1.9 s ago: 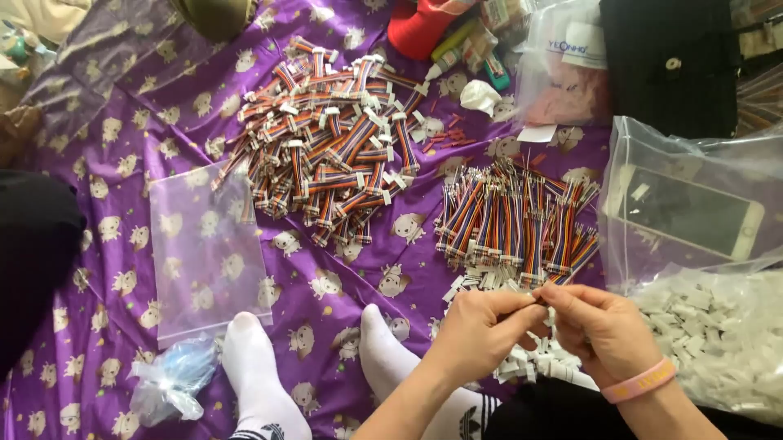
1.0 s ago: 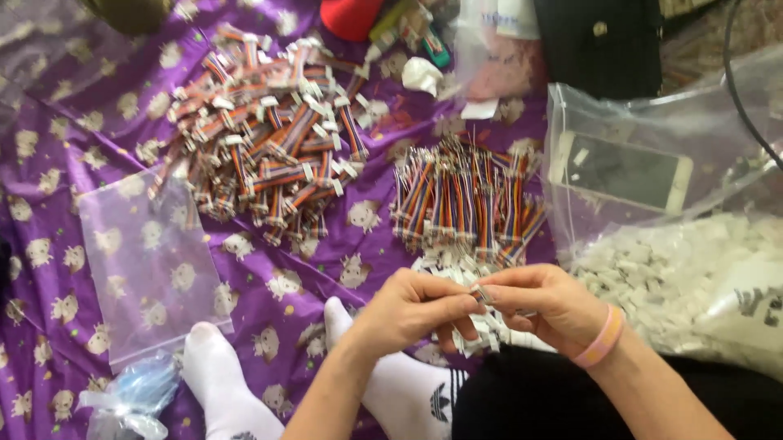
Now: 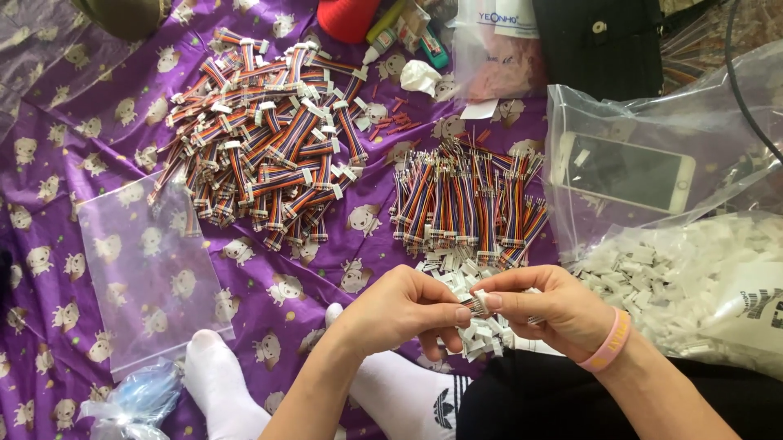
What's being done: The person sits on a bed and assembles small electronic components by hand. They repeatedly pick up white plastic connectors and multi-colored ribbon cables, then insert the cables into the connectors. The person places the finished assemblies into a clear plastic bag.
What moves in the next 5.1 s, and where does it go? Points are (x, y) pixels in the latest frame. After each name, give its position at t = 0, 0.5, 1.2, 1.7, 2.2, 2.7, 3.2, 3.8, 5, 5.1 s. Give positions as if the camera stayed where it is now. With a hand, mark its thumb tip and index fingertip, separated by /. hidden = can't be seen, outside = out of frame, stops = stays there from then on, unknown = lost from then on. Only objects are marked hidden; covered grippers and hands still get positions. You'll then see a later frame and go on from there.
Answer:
left hand: (466, 318)/(467, 329) (460, 325)/(459, 341) (458, 329)/(458, 343) (458, 327)/(459, 340) (455, 326)/(456, 340) (456, 323)/(452, 342) (452, 323)/(458, 335) (457, 304)/(462, 312) (462, 302)/(471, 312) (460, 315)/(471, 325)
right hand: (495, 302)/(479, 294) (494, 316)/(478, 302) (491, 321)/(475, 308) (487, 321)/(472, 311) (486, 321)/(472, 309) (481, 318)/(473, 307) (472, 319)/(474, 305) (482, 308)/(474, 299) (486, 312)/(474, 305) (487, 315)/(476, 306)

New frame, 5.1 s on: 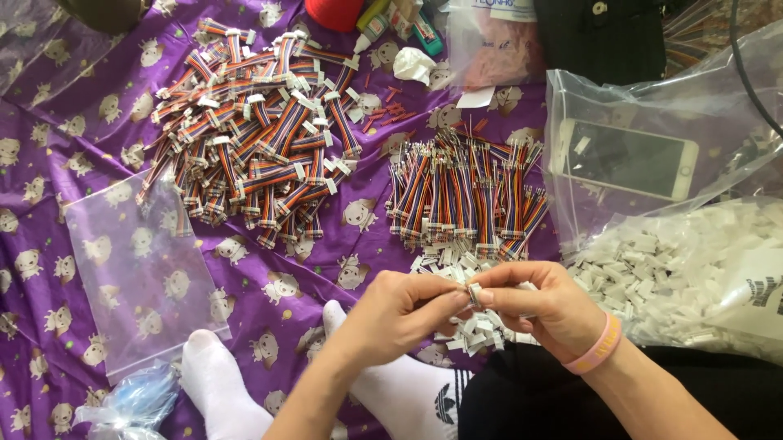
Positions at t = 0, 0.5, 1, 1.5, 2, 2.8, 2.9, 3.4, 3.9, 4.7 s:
multicolored ribbon cable: hidden hidden hidden hidden hidden (482, 199) (483, 195) (461, 207) (455, 230) (471, 300)
left hand: (460, 302)/(471, 311) (453, 304)/(458, 319) (448, 296)/(444, 310) (442, 301)/(434, 320) (407, 198)/(403, 197) (486, 227)/(477, 246) (484, 220)/(479, 241) (484, 236)/(498, 244) (457, 225)/(474, 228) (485, 268)/(503, 273)
right hand: (486, 298)/(474, 289) (473, 299)/(471, 287) (471, 297)/(463, 285) (473, 295)/(464, 285) (513, 237)/(506, 231) (502, 223)/(496, 226) (508, 215)/(493, 229) (497, 247)/(488, 260) (480, 270)/(477, 278) (496, 245)/(488, 262)

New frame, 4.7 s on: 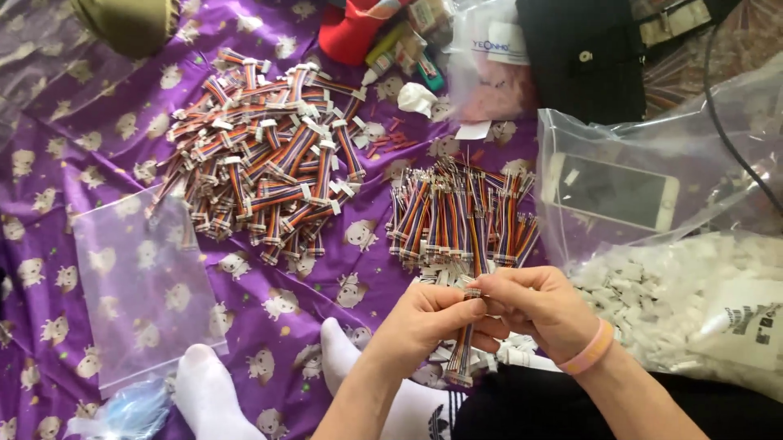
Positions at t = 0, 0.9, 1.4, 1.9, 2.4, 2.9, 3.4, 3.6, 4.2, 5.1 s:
multicolored ribbon cable: (465, 336) (463, 312) (470, 322) (457, 328) (453, 329) (453, 327) (454, 324) (452, 325) (448, 334) (455, 325)
white plastic connector: hidden (500, 288) (473, 304) (473, 317) (471, 325) stops
left hand: (479, 306)/(496, 311) (463, 313)/(475, 319) (467, 329)/(474, 337) (457, 337)/(459, 347) (452, 338)/(458, 343) (453, 338)/(456, 347) (453, 339)/(455, 351) (452, 335)/(455, 344) (456, 315)/(462, 329) (453, 340)/(462, 349)
right hand: (489, 284)/(481, 300) (496, 299)/(477, 276) (482, 301)/(456, 305) (483, 324)/(466, 311) (484, 332)/(469, 310) (479, 330)/(466, 308) (475, 335)/(467, 316) (470, 334)/(464, 318) (477, 330)/(465, 311) (475, 334)/(469, 318)

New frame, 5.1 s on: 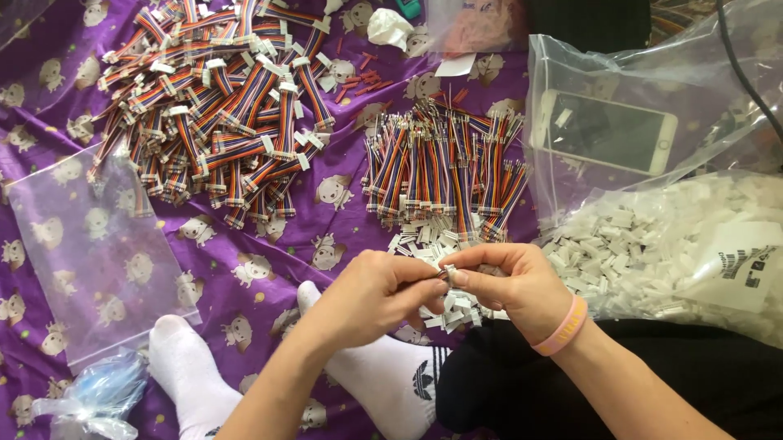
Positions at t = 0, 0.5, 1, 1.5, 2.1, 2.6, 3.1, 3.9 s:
multicolored ribbon cable: (434, 277) (436, 278) (438, 269) (433, 282) (269, 117) hidden hidden hidden
multicolored ribbon cable: (464, 205) (464, 205) (464, 205) (464, 205) (464, 205) (440, 220) (430, 268) (456, 260)
left hand: (434, 292)/(444, 299) (435, 286)/(438, 310) (437, 277)/(436, 284) (426, 269)/(427, 277) (360, 177)/(356, 150) (459, 233)/(469, 243) (430, 219)/(450, 214) (453, 254)/(465, 257)
right hand: (459, 280)/(452, 263) (456, 283)/(450, 266) (455, 275)/(450, 258) (450, 285)/(445, 269) (466, 240)/(480, 227) (464, 247)/(461, 246) (469, 254)/(456, 247) (483, 231)/(456, 230)

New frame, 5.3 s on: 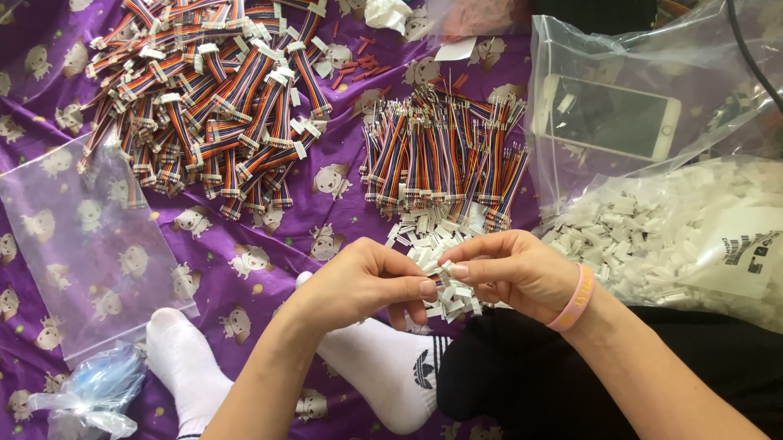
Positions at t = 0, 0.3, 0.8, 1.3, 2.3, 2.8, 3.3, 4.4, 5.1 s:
multicolored ribbon cable: (414, 286) (402, 295) (402, 294) (405, 292) (428, 267) (430, 265) (432, 261) hidden hidden
multicolored ribbon cable: hidden hidden hidden hidden hidden hidden hidden (461, 213) (451, 197)
left hand: (427, 289)/(433, 295) (427, 286)/(433, 294) (423, 285)/(432, 293) (422, 285)/(427, 298) (428, 277)/(429, 295) (425, 274)/(430, 290) (424, 269)/(430, 286) (452, 188)/(440, 200) (463, 233)/(476, 227)
right hand: (461, 274)/(447, 255) (458, 275)/(445, 256) (455, 274)/(445, 256) (450, 279)/(444, 260) (443, 271)/(444, 257) (443, 270)/(442, 256) (442, 266)/(440, 252) (476, 223)/(471, 204) (461, 251)/(451, 248)

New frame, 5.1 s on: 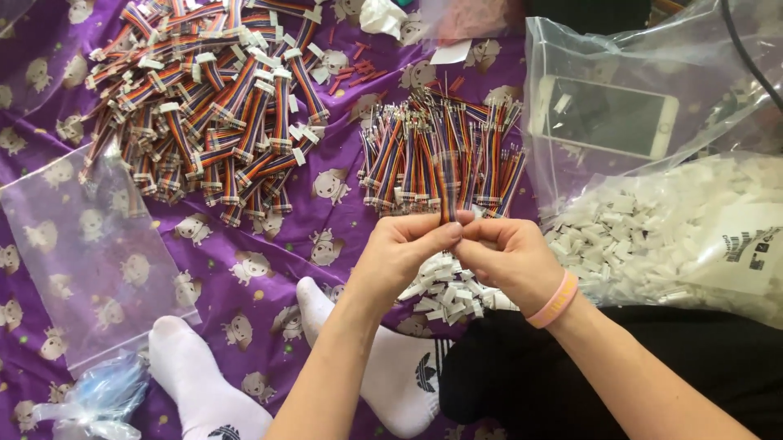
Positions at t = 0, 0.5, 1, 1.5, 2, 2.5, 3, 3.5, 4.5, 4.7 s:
multicolored ribbon cable: (448, 193) (421, 244) (444, 259) (435, 260) (434, 274) (425, 290) (414, 289) (414, 286) (420, 278) (424, 277)
white plastic connector: hidden hidden hidden (466, 237) (444, 256) (453, 266) (450, 266) (446, 266) stops
left hand: (459, 228)/(472, 222) (433, 214)/(449, 212) (463, 252)/(469, 254) (443, 265)/(454, 270) (436, 276)/(448, 282) (432, 288)/(439, 295) (427, 285)/(435, 293) (425, 286)/(431, 297) stops
right hand: (459, 246)/(449, 243) (469, 232)/(453, 235) (472, 222)/(460, 228) (467, 240)/(452, 216) (452, 256)/(444, 246) (464, 271)/(455, 264) (461, 275)/(453, 259) (458, 274)/(450, 260) stops

